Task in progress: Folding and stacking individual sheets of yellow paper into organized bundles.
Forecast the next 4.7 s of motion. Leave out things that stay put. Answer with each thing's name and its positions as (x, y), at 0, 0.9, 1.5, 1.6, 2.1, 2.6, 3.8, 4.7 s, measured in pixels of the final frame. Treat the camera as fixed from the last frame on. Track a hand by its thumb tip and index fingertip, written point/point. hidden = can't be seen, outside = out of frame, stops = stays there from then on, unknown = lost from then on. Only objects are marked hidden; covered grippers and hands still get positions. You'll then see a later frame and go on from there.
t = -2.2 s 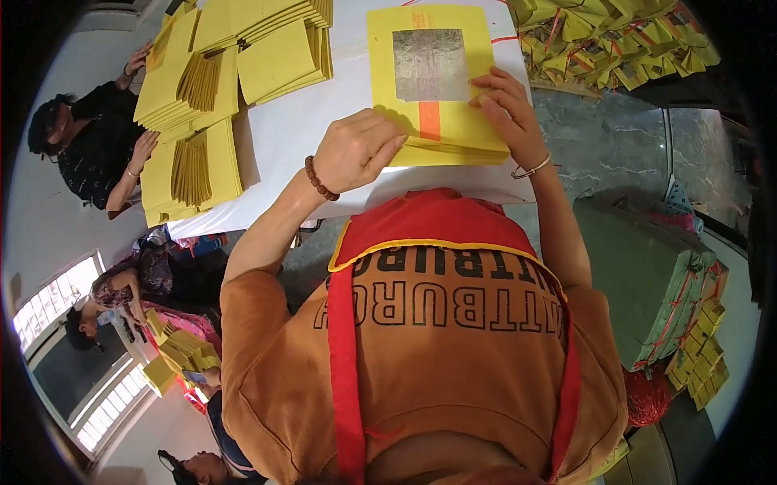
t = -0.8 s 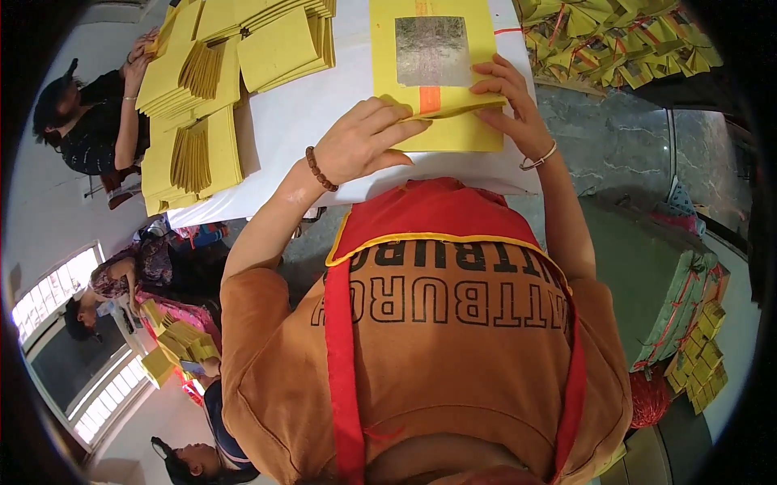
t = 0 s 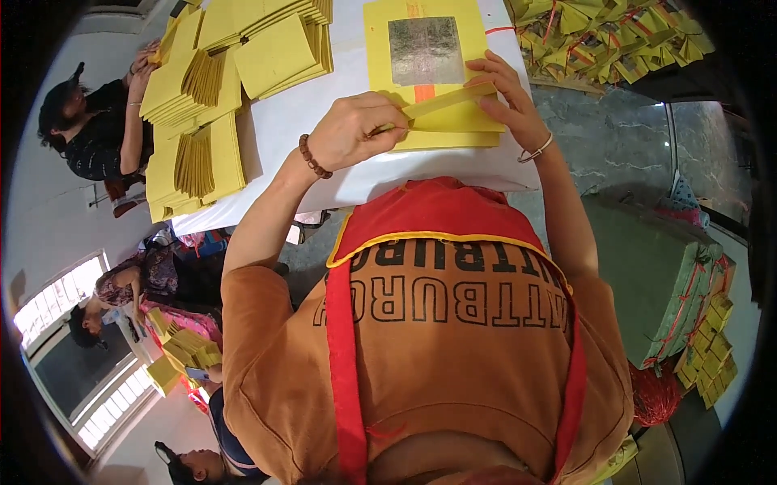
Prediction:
bunch of yellow paper sheets with silver foil: (429, 63) (430, 59) (429, 67) (430, 67) (430, 110) (432, 83) (435, 77) (442, 73)
left hand: (397, 133)/(398, 127) (397, 119)/(391, 107) (390, 106)/(399, 81) (389, 104)/(400, 81) (379, 147)/(397, 128) (390, 101)/(388, 90) (385, 82)/(368, 60) (440, 95)/(442, 55)
right hand: (476, 106)/(470, 87) (472, 105)/(468, 72) (472, 97)/(469, 78) (473, 98)/(469, 80) (481, 144)/(475, 131) (474, 108)/(476, 80) (469, 98)/(471, 66) (469, 99)/(472, 66)

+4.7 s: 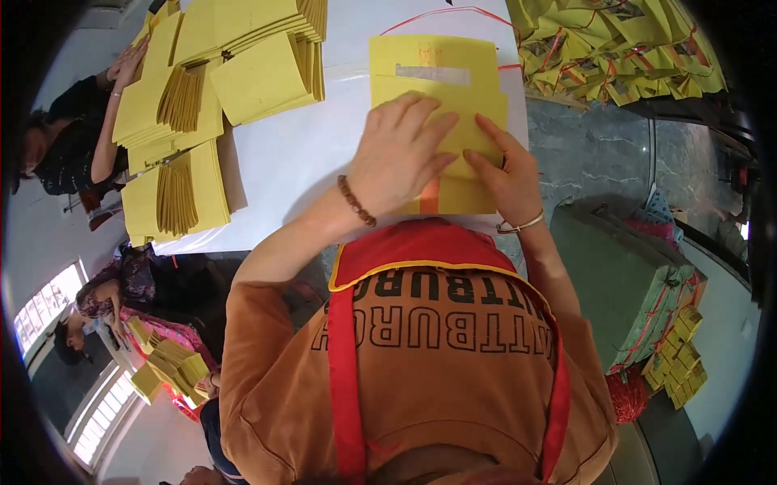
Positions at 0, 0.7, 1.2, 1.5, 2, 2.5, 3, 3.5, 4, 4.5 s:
bunch of yellow paper sheets with silver foil: (447, 129) (438, 117) (436, 121) (433, 126) (429, 130) (287, 83) (277, 77) (281, 78) (275, 75) (259, 76)
left hand: (443, 156)/(451, 115) (433, 164)/(442, 126) (419, 153)/(412, 97) (423, 179)/(422, 109) (424, 170)/(435, 141) (295, 115)/(289, 75) (272, 100)/(281, 69) (294, 111)/(286, 76) (290, 105)/(278, 69) (396, 211)/(409, 182)
right hand: (470, 156)/(477, 118) (413, 180)/(418, 127) (415, 169)/(427, 116) (428, 161)/(445, 102) (456, 144)/(472, 82) (524, 112)/(557, 72) (458, 139)/(453, 115) (453, 142)/(447, 119) (459, 162)/(455, 139) (458, 156)/(456, 142)

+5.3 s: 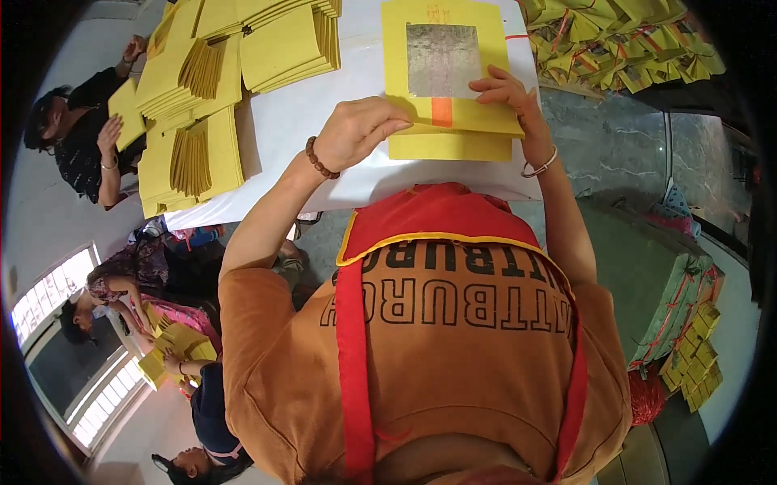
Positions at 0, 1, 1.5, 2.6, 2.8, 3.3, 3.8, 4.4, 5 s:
left hand: (404, 124)/(402, 118) (397, 110)/(397, 114) (397, 115)/(412, 83) (398, 90)/(404, 90) (399, 88)/(401, 91) (398, 84)/(389, 81) (459, 96)/(461, 62) (450, 109)/(461, 75) (432, 111)/(429, 62)
right hand: (526, 96)/(478, 99) (504, 130)/(482, 91) (489, 114)/(483, 100) (490, 98)/(498, 76) (487, 94)/(493, 73) (488, 91)/(492, 71) (488, 90)/(493, 69) (439, 102)/(444, 58) (435, 104)/(440, 58)

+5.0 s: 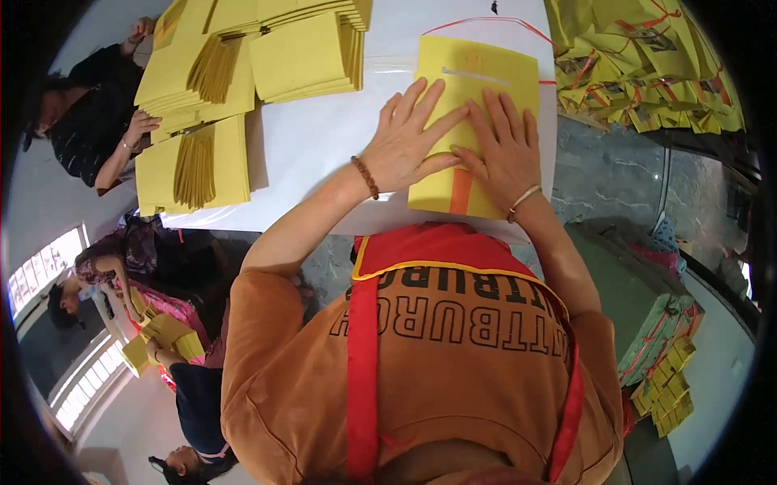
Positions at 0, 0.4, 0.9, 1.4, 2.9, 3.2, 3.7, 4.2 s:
bunch of yellow paper sheets with silver foil: (471, 126) (475, 130) (460, 109) (313, 60) (298, 55) stops
left hand: (455, 159)/(461, 107) (457, 171)/(473, 138) (415, 115)/(446, 85) (293, 80)/(310, 56) (429, 204)/(443, 182) (430, 185)/(429, 181) (427, 176)/(424, 170) (420, 156)/(433, 136)
right hand: (458, 150)/(471, 103) (491, 139)/(503, 92) (585, 129)/(588, 99) (527, 144)/(526, 125) (500, 168)/(500, 165) (537, 161)/(502, 161) (543, 162)/(503, 160) (509, 160)/(507, 140)

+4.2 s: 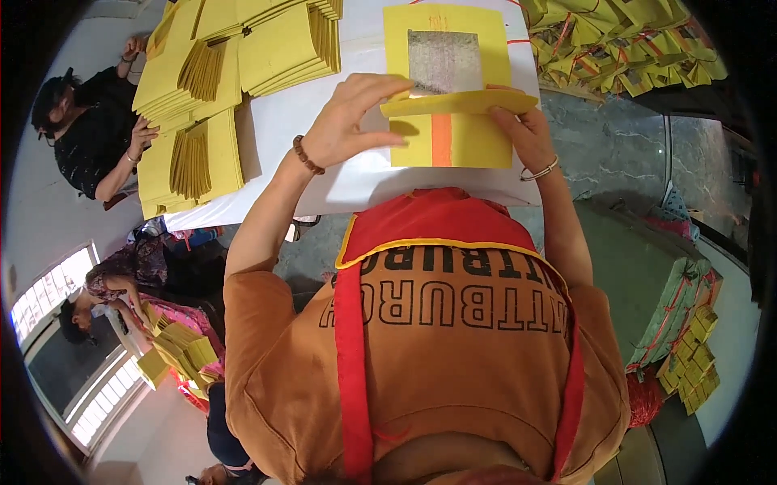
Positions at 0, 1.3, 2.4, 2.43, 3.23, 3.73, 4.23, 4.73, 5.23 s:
bunch of yellow paper sheets with silver foil: (447, 70) (451, 90) (450, 90) (450, 93) (448, 92) (449, 95) (452, 98) (251, 43) (282, 53)
left hand: (395, 115)/(405, 94) (399, 102)/(399, 113) (398, 89)/(386, 71) (405, 86)/(392, 63) (458, 118)/(456, 77) (454, 136)/(451, 76) (458, 134)/(471, 95) (256, 63)/(264, 30) (282, 66)/(295, 41)
right hand: (490, 113)/(485, 95) (493, 109)/(510, 75) (487, 108)/(490, 93) (487, 108)/(490, 93) (436, 128)/(445, 78) (440, 123)/(449, 75) (523, 76)/(543, 39) (542, 79)/(557, 51) (479, 107)/(474, 87)

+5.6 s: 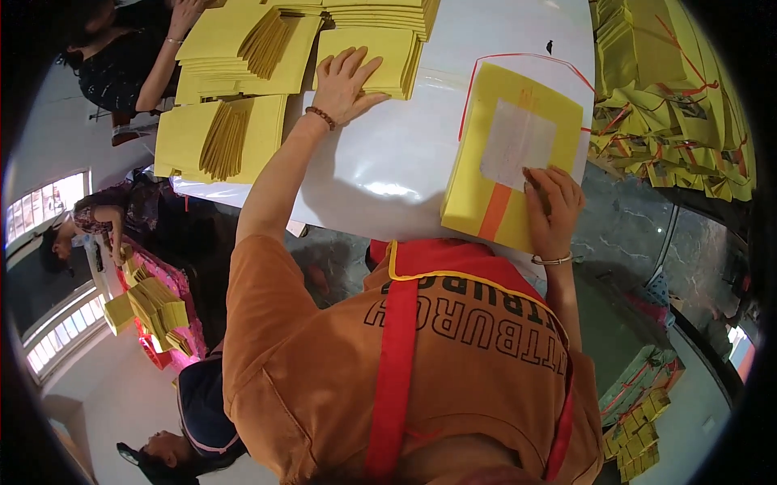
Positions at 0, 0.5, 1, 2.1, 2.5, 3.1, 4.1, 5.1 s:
bunch of yellow paper sheets with silver foil: (515, 155) (515, 155) (515, 155) (514, 152) (515, 151) (516, 152) (511, 163) (508, 169)
left hand: (382, 93)/(380, 59) (377, 88)/(376, 51) (463, 230)/(488, 203) (467, 197)/(463, 193) (466, 191)/(461, 191) (466, 195)/(463, 197) (451, 176)/(477, 163) (462, 160)/(460, 164)
right hand: (530, 189)/(532, 172) (522, 209)/(529, 189) (517, 205)/(525, 192) (572, 201)/(533, 193) (567, 216)/(532, 192) unknown

